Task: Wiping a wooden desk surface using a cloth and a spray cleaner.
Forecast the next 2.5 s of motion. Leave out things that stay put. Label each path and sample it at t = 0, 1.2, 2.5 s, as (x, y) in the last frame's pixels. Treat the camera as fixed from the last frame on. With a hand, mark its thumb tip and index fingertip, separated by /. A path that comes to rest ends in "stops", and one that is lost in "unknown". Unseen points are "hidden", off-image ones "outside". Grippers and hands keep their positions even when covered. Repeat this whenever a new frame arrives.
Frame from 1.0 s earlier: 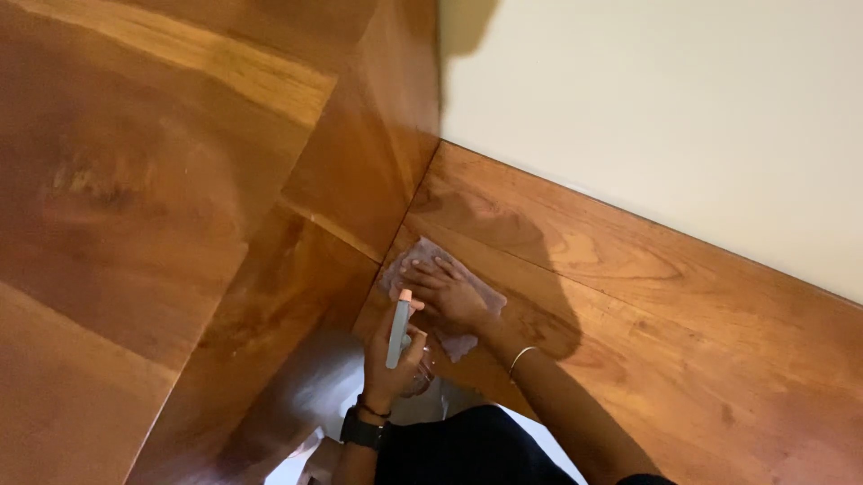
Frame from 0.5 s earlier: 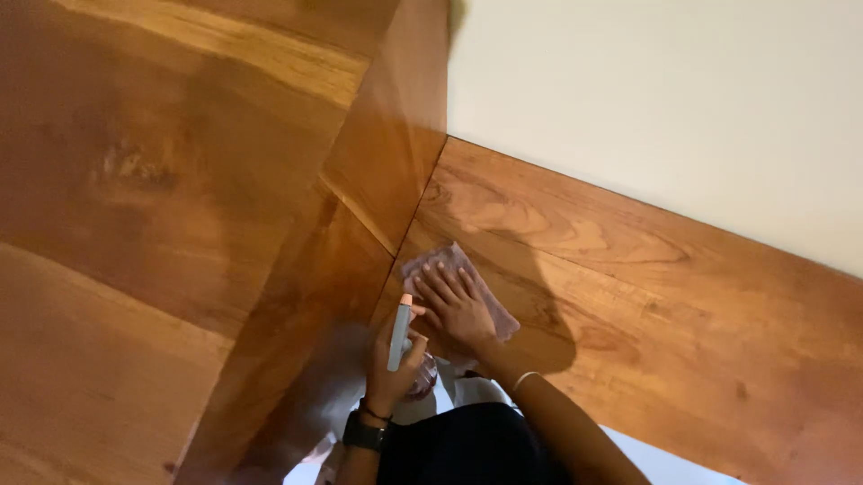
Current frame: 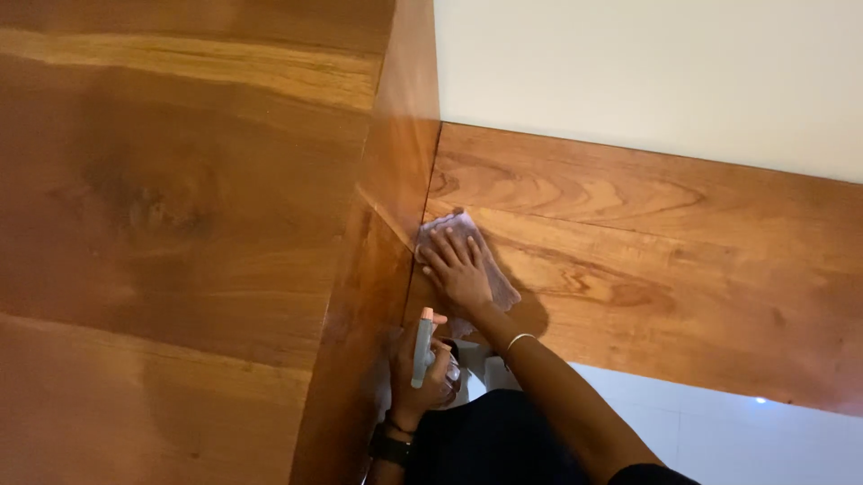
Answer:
pale purple cleaning cloth: (465, 272) (524, 329) (482, 313)
spray bottle with gray head and orange nozzle: (431, 358) (438, 371) (466, 368)
left hand: (441, 348)/(444, 321) (450, 358)/(448, 335) (483, 362)/(479, 331)
right hand: (425, 271)/(423, 244) (497, 359)/(481, 332) (463, 339)/(445, 309)

